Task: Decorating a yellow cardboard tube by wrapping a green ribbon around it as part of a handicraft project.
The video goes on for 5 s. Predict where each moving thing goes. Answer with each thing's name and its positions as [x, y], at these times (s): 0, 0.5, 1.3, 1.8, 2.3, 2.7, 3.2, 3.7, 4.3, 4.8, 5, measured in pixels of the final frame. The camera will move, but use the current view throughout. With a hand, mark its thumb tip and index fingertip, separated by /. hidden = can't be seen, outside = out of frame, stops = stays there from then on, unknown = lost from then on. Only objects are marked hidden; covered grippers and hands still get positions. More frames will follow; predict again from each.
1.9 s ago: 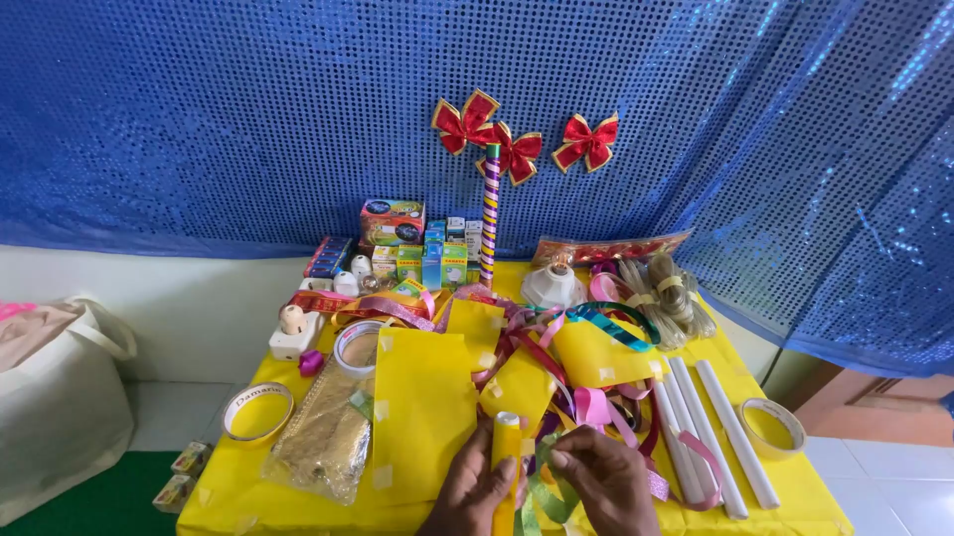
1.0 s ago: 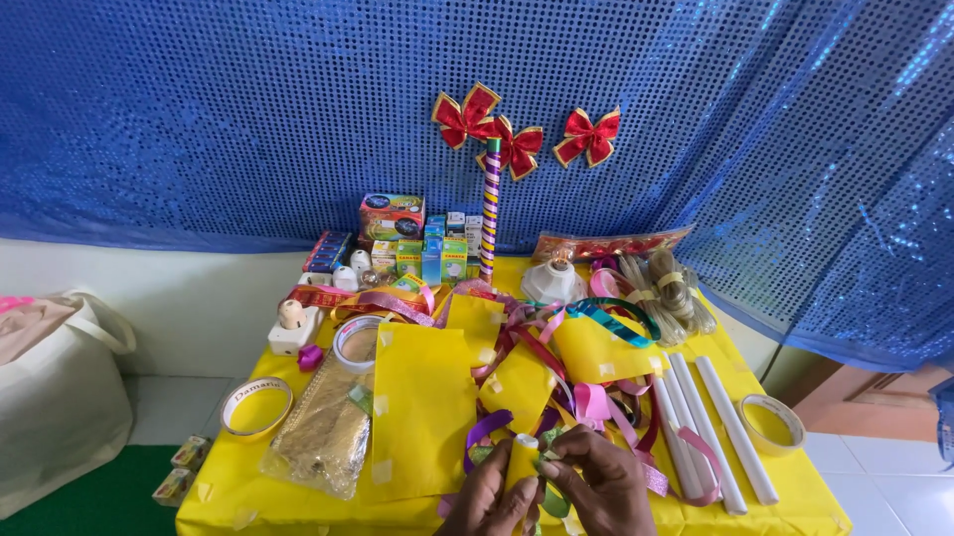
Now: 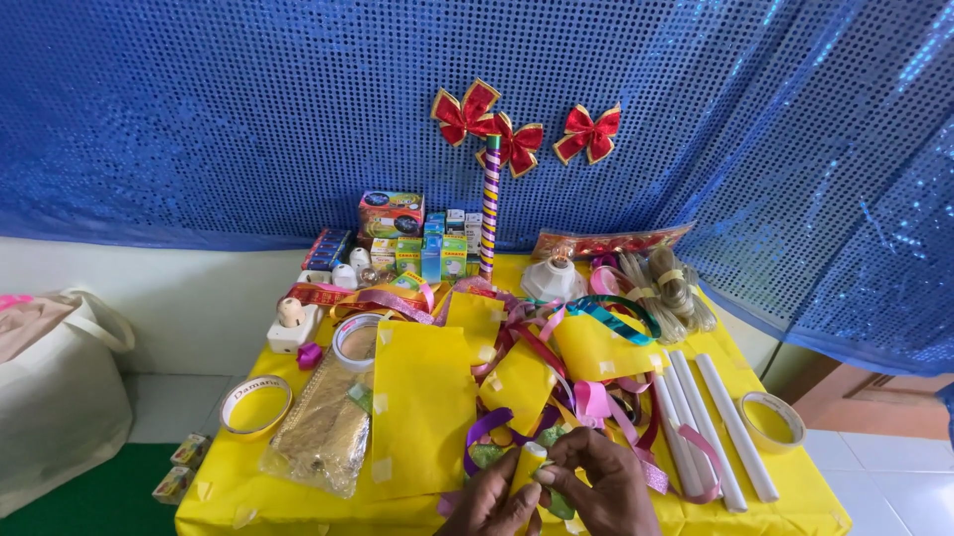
yellow cardboard tube: [519, 491] [523, 494] [492, 486] [492, 440] [493, 439] [489, 433] [491, 415] [498, 415] [537, 471] [541, 485] [541, 485]
green glitter ribbon: [555, 479] [555, 479] [520, 440] [458, 341] [445, 344] [441, 345] [451, 332] [466, 328] [558, 429] [550, 442] [550, 442]
left hand: [536, 485]/[555, 454] [542, 488]/[566, 450] [471, 409]/[517, 403] [429, 342]/[469, 325] [419, 346]/[454, 325] [412, 349]/[457, 331] [434, 354]/[457, 349] [476, 376]/[485, 358] [551, 465]/[558, 449] [555, 494]/[562, 472] [555, 489]/[563, 475]
right hand: [536, 473]/[547, 464] [540, 486]/[548, 449] [552, 458]/[559, 457] [510, 497]/[503, 465] [518, 471]/[493, 443] [499, 478]/[487, 442] [514, 472]/[507, 447] [511, 466]/[496, 443] [607, 445]/[578, 407] [562, 458]/[558, 438] [562, 463]/[559, 441]

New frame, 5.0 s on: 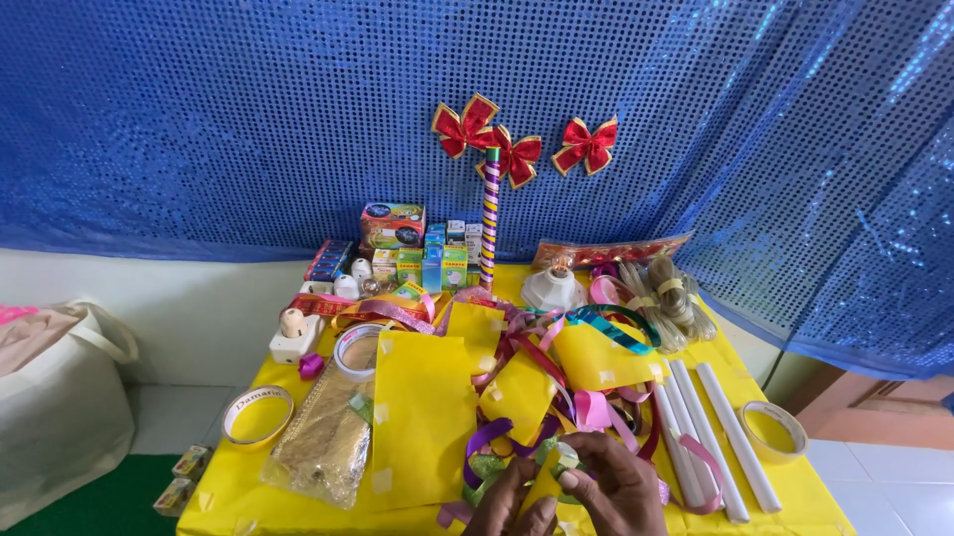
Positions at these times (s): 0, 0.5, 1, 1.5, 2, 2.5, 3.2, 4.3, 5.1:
yellow cardboard tube: [540, 494] [540, 496] [536, 500] [527, 499] [519, 493] [518, 495] [517, 496] [508, 498] [510, 489]
green glitter ribbon: [549, 451] [549, 461] [544, 462] [540, 467] [539, 466] [533, 470] [529, 466] [523, 471] [528, 463]
left hand: [554, 498]/[562, 484] [534, 488]/[567, 456] [547, 503]/[531, 452] [533, 494]/[534, 458] [532, 489]/[508, 447] [516, 481]/[532, 453] [517, 482]/[528, 463] [492, 464]/[503, 461] [499, 450]/[517, 466]
right hand: [560, 472]/[558, 450] [559, 470]/[566, 477] [554, 469]/[561, 478] [543, 474]/[552, 482] [538, 474]/[544, 476] [539, 476]/[542, 471] [536, 479]/[546, 482] [533, 478]/[532, 494] [548, 467]/[551, 473]

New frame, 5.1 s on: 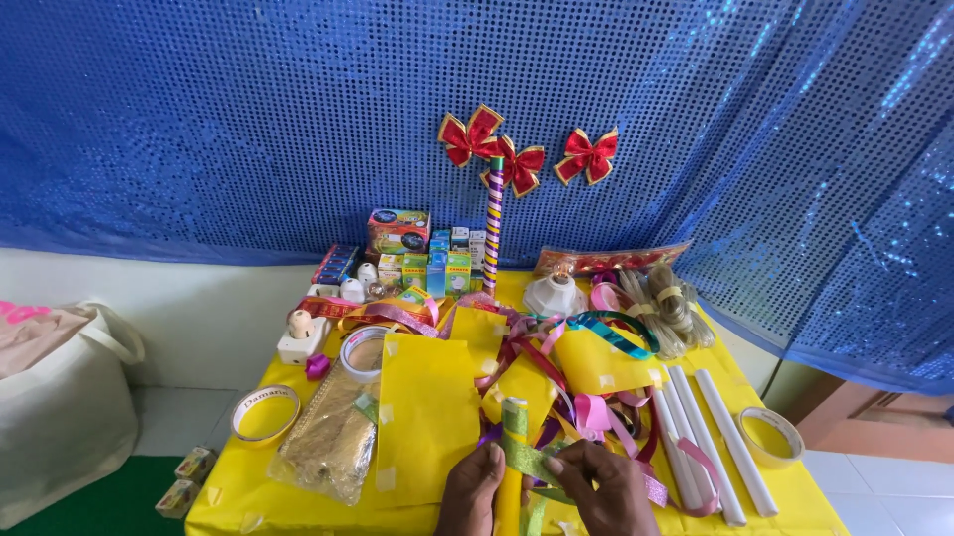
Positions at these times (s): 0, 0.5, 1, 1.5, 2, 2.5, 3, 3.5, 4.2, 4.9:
yellow cardboard tube: [510, 485] [505, 462] [502, 457] [508, 464] [500, 466] [493, 464] [493, 470] [502, 476] [500, 469] [520, 440]
green glitter ribbon: [528, 460] [563, 431] [527, 430] [525, 438] [504, 446] [467, 419] [478, 422] [479, 423] [478, 431] [502, 409]
left hand: [500, 447]/[517, 463] [488, 405]/[506, 422] [470, 409]/[480, 428] [490, 424]/[495, 411] [480, 425]/[478, 433] [473, 425]/[475, 430] [476, 425]/[485, 405] [487, 440]/[490, 409] [487, 445]/[490, 440] [495, 448]/[494, 431]
right hand: [547, 463]/[550, 470] [613, 406]/[625, 390] [504, 489]/[494, 493] [517, 504]/[515, 500] [499, 499]/[503, 476] [488, 512]/[491, 499] [496, 513]/[508, 448] [503, 506]/[497, 432] [514, 499]/[506, 443] [522, 474]/[526, 432]

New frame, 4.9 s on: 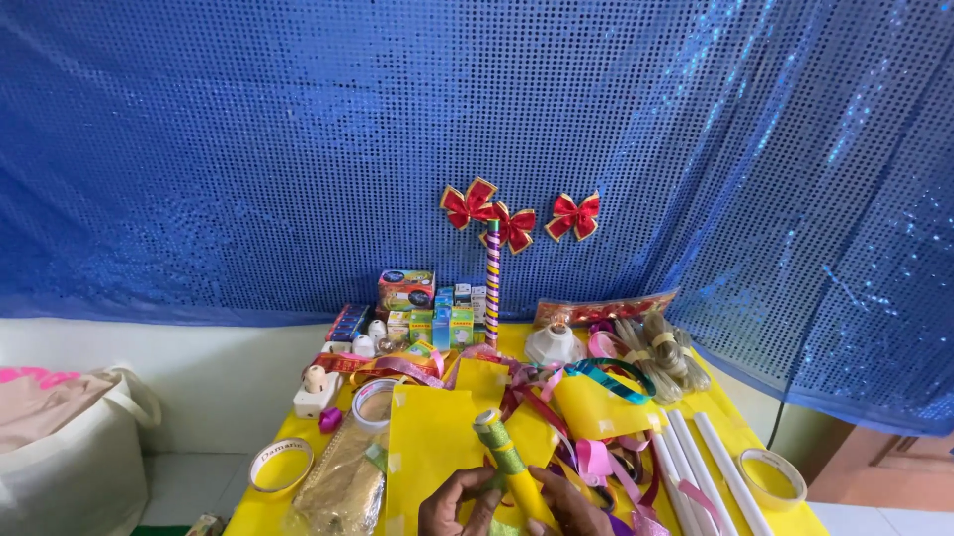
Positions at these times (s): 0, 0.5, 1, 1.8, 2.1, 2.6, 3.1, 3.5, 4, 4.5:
yellow cardboard tube: [520, 481] [528, 470] [531, 471] [539, 468] [540, 469] [529, 460] stops
left hand: [496, 489]/[495, 473] [515, 478]/[516, 464] [515, 452]/[518, 457] [525, 464]/[524, 452] [536, 454]/[528, 455] [514, 448]/[508, 456] [515, 457]/[499, 427] [511, 454]/[497, 425] [506, 449]/[498, 428] [502, 451]/[500, 429]
right hand: [523, 515]/[527, 474] [523, 498]/[539, 464] [525, 497]/[538, 459] [532, 491]/[546, 457] [533, 491]/[547, 456] [549, 501]/[561, 473] [546, 494]/[560, 468] [547, 478]/[563, 455] [545, 485]/[563, 452] [536, 495]/[556, 469]

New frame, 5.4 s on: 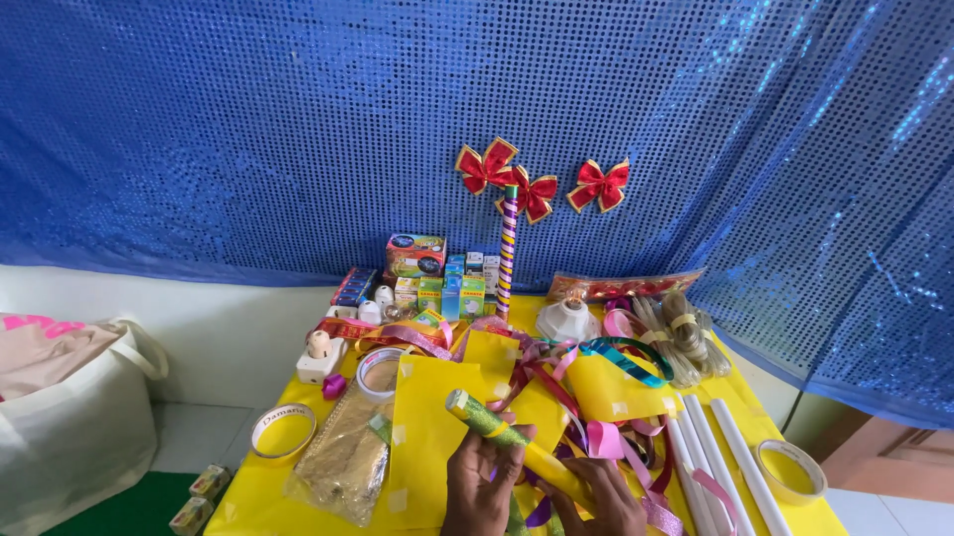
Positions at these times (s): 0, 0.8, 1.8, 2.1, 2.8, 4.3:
yellow cardboard tube: [534, 456] [543, 439] [536, 433] [539, 436] [543, 433] [536, 456]
green glitter ribbon: [499, 432] [519, 422] [518, 414] [520, 413] [530, 417] [529, 440]
left hand: [519, 450]/[511, 417] [513, 448]/[512, 428] [531, 441]/[512, 415] [540, 446]/[518, 418] [508, 430]/[527, 431] [513, 429]/[522, 401]
right hand: [538, 483]/[565, 464] [555, 479]/[577, 456] [546, 479]/[562, 455] [539, 480]/[566, 456] [554, 478]/[561, 454] [549, 485]/[544, 445]

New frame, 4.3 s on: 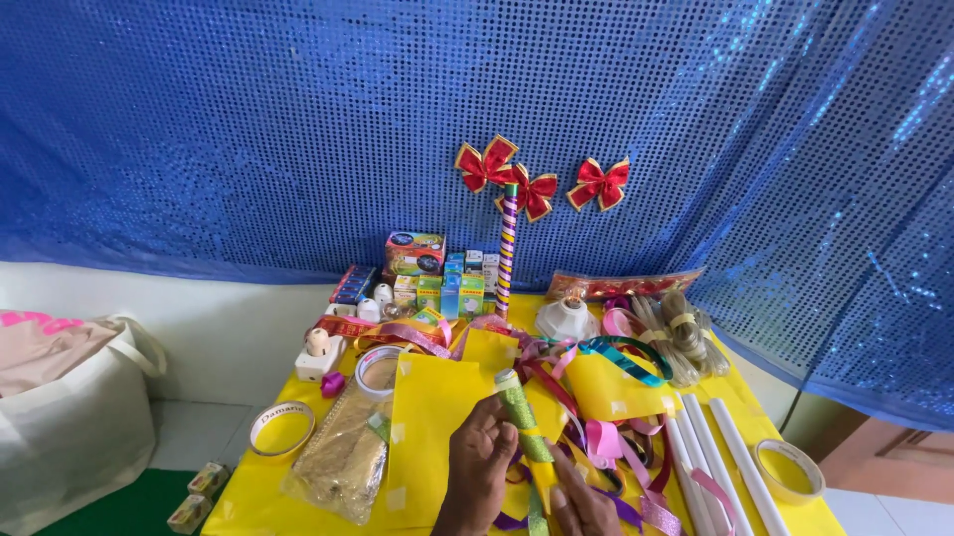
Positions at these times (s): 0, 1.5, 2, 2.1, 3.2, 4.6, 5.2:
yellow cardboard tube: [537, 454] [534, 460] [539, 460] [541, 460] [528, 464] [505, 461] [516, 475]
green glitter ribbon: [529, 438] [526, 444] [531, 440] [533, 441] [517, 429] [536, 401] [538, 452]
left hand: [513, 426]/[522, 399] [526, 451]/[528, 421] [537, 453]/[531, 419] [536, 451]/[534, 419] [529, 441]/[523, 409] [495, 420]/[497, 404] [524, 458]/[522, 425]
right hand: [549, 483]/[544, 443] [543, 490]/[542, 446] [550, 489]/[554, 437] [548, 486]/[558, 437] [552, 490]/[563, 434] [620, 371]/[599, 346] [550, 455]/[543, 428]

